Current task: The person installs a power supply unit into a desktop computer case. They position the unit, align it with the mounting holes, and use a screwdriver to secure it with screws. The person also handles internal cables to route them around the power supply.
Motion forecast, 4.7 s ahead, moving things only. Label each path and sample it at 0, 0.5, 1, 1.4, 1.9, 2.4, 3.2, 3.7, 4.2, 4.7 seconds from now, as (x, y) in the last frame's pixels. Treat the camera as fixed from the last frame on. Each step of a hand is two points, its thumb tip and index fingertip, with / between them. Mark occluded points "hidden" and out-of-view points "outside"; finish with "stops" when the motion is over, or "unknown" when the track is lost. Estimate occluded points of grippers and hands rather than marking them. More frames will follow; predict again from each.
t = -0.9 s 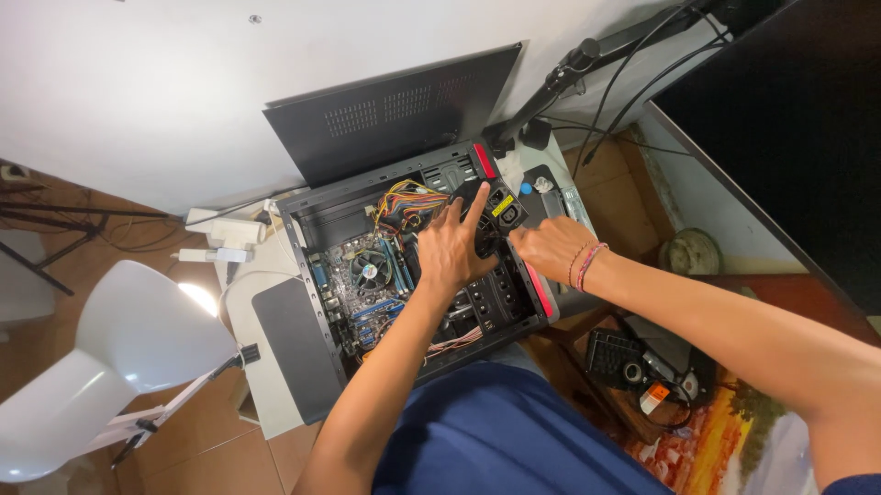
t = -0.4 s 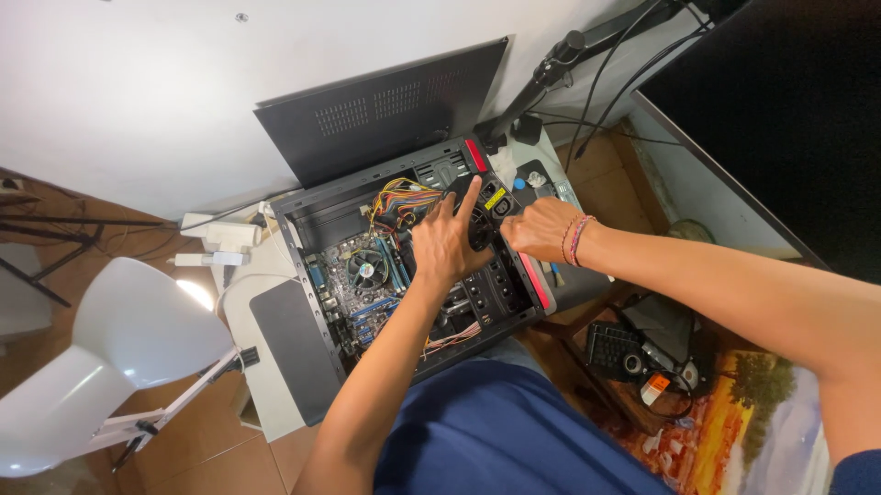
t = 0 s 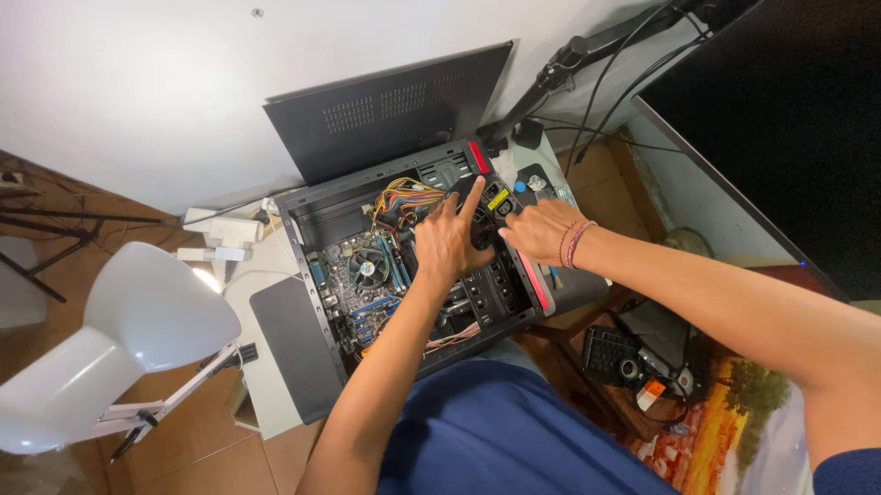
right hand: (508, 235)/(527, 234) (508, 230)/(524, 247) (507, 238)/(527, 241) (530, 238)/(532, 236) (517, 239)/(529, 236) (509, 230)/(528, 248) (524, 237)/(526, 234) (508, 241)/(528, 247) (512, 233)/(524, 259) (518, 241)/(521, 236)

